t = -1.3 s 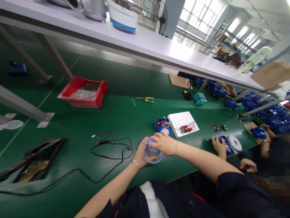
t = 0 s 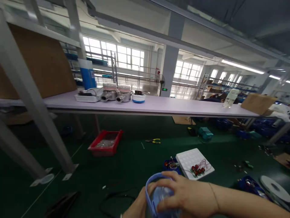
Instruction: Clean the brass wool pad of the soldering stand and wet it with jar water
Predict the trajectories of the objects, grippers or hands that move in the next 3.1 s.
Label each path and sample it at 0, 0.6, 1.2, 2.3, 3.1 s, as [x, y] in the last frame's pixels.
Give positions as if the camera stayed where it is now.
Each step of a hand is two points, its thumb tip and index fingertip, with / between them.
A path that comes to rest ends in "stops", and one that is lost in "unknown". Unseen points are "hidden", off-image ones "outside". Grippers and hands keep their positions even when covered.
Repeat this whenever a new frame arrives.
clear water jar: hidden outside [157, 217] outside outside
light blue jar lid with handle: [162, 197] outside [167, 200] [166, 212] [167, 197]
right hand: outside/[159, 211] outside [180, 213]/[165, 216] [180, 214]/outside [184, 201]/[168, 211]

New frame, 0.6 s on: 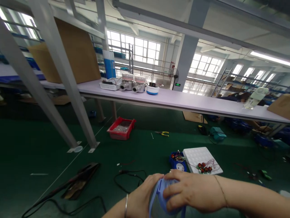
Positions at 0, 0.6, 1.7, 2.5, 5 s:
clear water jar: [159, 209] [161, 193] [161, 199] [163, 198] [131, 190]
light blue jar lid with handle: [169, 195] [172, 181] [171, 189] [173, 177] [182, 99]
left hand: outside/[165, 180] [158, 214]/[162, 169] outside/[166, 173] outside/[164, 171] [132, 206]/[119, 178]
right hand: [186, 210]/[169, 215] [183, 193]/[169, 192] [183, 193]/[168, 199] [188, 183]/[173, 188] [179, 108]/[191, 98]

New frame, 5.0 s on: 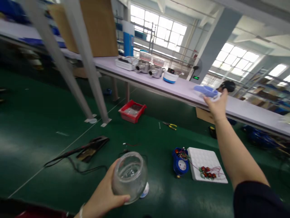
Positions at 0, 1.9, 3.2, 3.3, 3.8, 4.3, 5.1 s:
clear water jar: [130, 178] [73, 172] [79, 159] [77, 162] outside outside outside
brass wool pad: [87, 154] [78, 160] [71, 169] [70, 170] outside outside outside
left hand: [128, 197]/[120, 162] [70, 166]/[70, 165] unknown
right hand: [201, 103]/[220, 93] [67, 191]/[82, 161] [82, 173]/[83, 151] [79, 177]/[80, 154] outside outside outside

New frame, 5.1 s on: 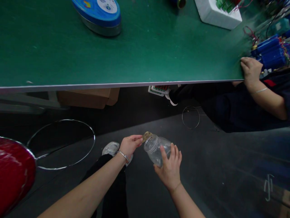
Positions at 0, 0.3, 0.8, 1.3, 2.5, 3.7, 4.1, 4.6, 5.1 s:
clear water jar: [158, 150] [155, 146] [153, 145] [151, 146] [148, 148] [143, 149] [136, 154] [136, 166] [137, 165]
brass wool pad: [147, 136] [145, 133] [143, 133] [141, 134] [136, 137] [130, 139] [125, 144] [120, 151] [125, 148]
left hand: [144, 139]/[143, 137] [143, 137]/[142, 135] [141, 136]/[139, 135] [138, 137]/[138, 136] [132, 140]/[132, 138] [127, 143]/[126, 140] [121, 148]/[122, 145] [117, 159]/[123, 147] [126, 147]/[127, 148]
right hand: [159, 163]/[162, 146] [157, 160]/[158, 143] [155, 159]/[154, 142] [153, 159]/[151, 143] [151, 161]/[149, 144] [146, 163]/[143, 146] [139, 168]/[135, 150] [140, 181]/[139, 163] [139, 179]/[140, 162]

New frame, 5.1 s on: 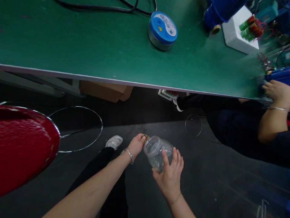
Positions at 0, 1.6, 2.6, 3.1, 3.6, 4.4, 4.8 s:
left hand: [147, 137]/[147, 139] [142, 138]/[142, 138] unknown
right hand: [158, 166]/[163, 150] [158, 167]/[170, 153] unknown

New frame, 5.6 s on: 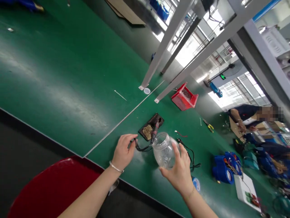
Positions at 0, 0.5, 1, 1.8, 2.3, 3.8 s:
clear water jar: [165, 151] [158, 148] [156, 147] stops
left hand: [135, 140]/[137, 136] [131, 144]/[131, 136] [131, 145]/[129, 136] stops
right hand: [165, 166]/[174, 144] [159, 162]/[167, 139] [158, 161]/[165, 138] [157, 160]/[163, 137] stops

